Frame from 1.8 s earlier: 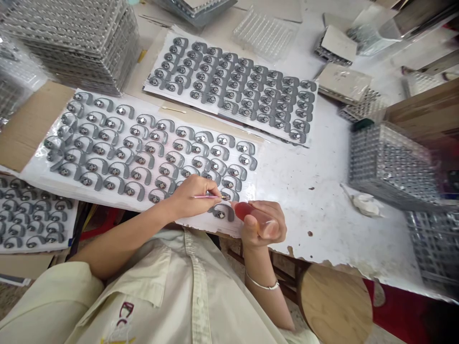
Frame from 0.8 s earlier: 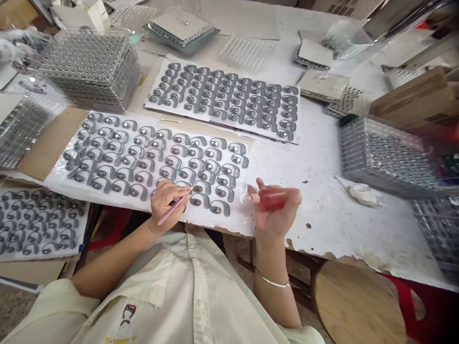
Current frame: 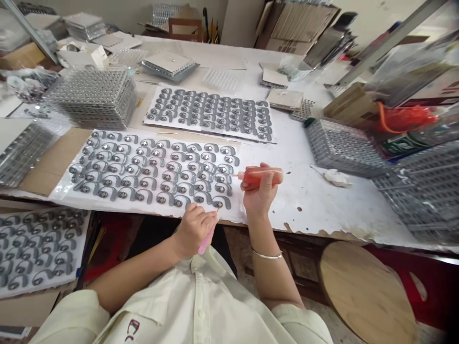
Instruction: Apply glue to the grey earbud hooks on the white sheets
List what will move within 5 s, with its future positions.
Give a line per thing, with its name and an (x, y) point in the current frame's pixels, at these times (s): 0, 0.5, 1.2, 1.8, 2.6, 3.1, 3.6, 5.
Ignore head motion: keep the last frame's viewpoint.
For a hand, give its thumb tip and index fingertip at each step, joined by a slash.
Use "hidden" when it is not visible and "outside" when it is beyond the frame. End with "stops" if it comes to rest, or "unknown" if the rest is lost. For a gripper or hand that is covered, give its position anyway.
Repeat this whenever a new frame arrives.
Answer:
red glue squeeze bottle: (261, 176) (243, 197) (239, 199) (239, 199) (241, 198) (242, 199) (247, 204) (246, 204)
right hand: (271, 172)/(263, 167) (237, 197)/(236, 193) (229, 199)/(232, 193) (229, 197)/(232, 192) (231, 196)/(234, 192) (234, 198)/(237, 195) (238, 201)/(242, 195) (234, 200)/(241, 196)

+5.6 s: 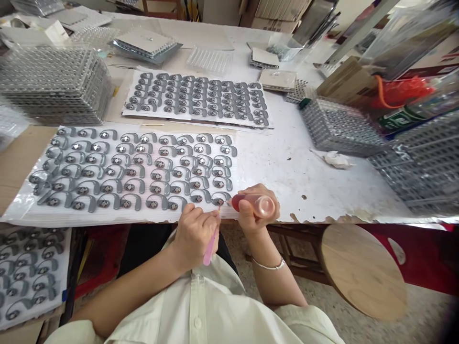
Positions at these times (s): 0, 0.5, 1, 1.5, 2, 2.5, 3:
red glue squeeze bottle: (253, 204) (253, 209) (276, 215) (262, 215) (260, 214) stops
pink pick tool: (211, 243) (208, 234) (203, 226) (200, 223) (199, 222) (198, 213) (197, 203)
left hand: (216, 217)/(220, 223) (214, 217)/(217, 222) (213, 214)/(214, 218) (213, 213)/(213, 216) (213, 213)/(214, 216) (212, 209)/(213, 211) (213, 205)/(211, 207)
right hand: (238, 200)/(246, 194) (242, 208)/(251, 198) (274, 215)/(275, 207) (254, 210)/(257, 207) (251, 210)/(256, 208) stops

